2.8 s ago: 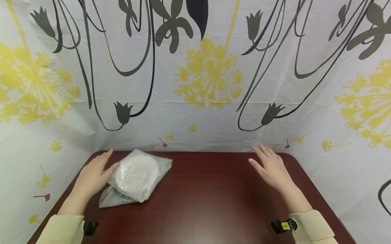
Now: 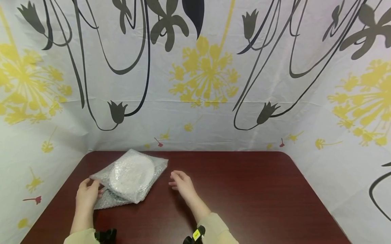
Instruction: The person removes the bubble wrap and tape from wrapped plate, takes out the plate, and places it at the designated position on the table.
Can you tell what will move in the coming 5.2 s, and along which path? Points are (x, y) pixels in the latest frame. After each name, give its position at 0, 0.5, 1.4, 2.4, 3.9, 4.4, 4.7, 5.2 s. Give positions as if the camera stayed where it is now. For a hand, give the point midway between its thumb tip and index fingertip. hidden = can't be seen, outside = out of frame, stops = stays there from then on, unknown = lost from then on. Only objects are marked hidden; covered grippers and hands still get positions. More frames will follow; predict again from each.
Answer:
white plate with red characters: (131, 174) (131, 174) (131, 174) (133, 177) (137, 179) (140, 179) (143, 179) (149, 180)
clear bubble wrap sheet: (131, 176) (131, 176) (131, 176) (133, 178) (136, 180) (139, 180) (142, 180) (149, 181)
left hand: (94, 180) (95, 180) (100, 178) (104, 180) (112, 186) (116, 184) (120, 185) (125, 186)
right hand: (176, 172) (171, 170) (166, 171) (165, 171) (166, 174) (168, 175) (171, 175) (176, 177)

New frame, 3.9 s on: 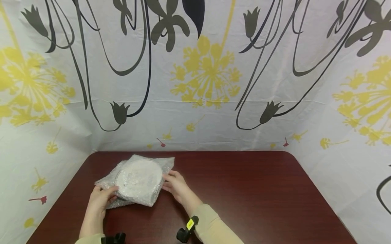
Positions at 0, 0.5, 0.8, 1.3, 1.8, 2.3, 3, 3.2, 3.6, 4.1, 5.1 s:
white plate with red characters: (140, 179) (143, 179) (146, 179) (152, 180) (158, 181) (171, 183) (188, 188) (192, 190) (199, 193) (206, 198) (206, 199)
clear bubble wrap sheet: (139, 180) (142, 180) (145, 180) (151, 182) (158, 183) (170, 185) (188, 190) (192, 192) (199, 195) (206, 200) (207, 201)
left hand: (116, 186) (119, 184) (123, 185) (128, 186) (135, 188) (147, 189) (165, 192) (169, 193) (176, 196) (181, 201) (183, 202)
right hand: (168, 174) (171, 175) (173, 175) (178, 177) (187, 178) (200, 181) (217, 188) (221, 190) (228, 192) (234, 196) (236, 198)

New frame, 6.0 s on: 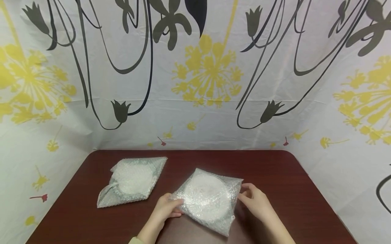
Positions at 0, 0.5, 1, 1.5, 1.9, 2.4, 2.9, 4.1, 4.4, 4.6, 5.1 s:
right hand: (243, 190) (218, 199) (211, 203) (208, 203) (207, 204) (208, 203) (207, 203) (208, 202) (208, 202) (207, 202) (205, 205)

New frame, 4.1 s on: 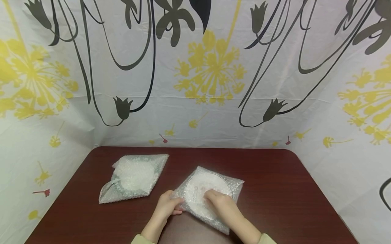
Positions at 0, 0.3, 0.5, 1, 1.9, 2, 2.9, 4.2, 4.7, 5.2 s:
right hand: (209, 199) (209, 199) (209, 199) (206, 202) (207, 202) (207, 202) (201, 207) (206, 206) (216, 187) (219, 185)

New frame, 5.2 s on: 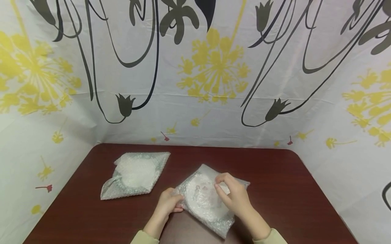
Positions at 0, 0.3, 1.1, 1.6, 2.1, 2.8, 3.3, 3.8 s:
right hand: (220, 183) (222, 181) (232, 179) (236, 178) (241, 177) (243, 178) stops

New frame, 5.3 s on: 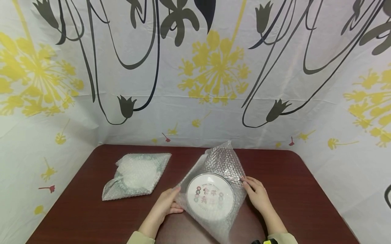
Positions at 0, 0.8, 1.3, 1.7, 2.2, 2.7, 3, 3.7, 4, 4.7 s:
left hand: (184, 190) (182, 193) (179, 196) (177, 194) (173, 191) (172, 187) (171, 186) (178, 200) stops
right hand: (247, 181) (250, 187) (250, 187) (250, 189) (251, 195) (250, 197) (250, 197) (253, 203) (254, 205) (255, 207)

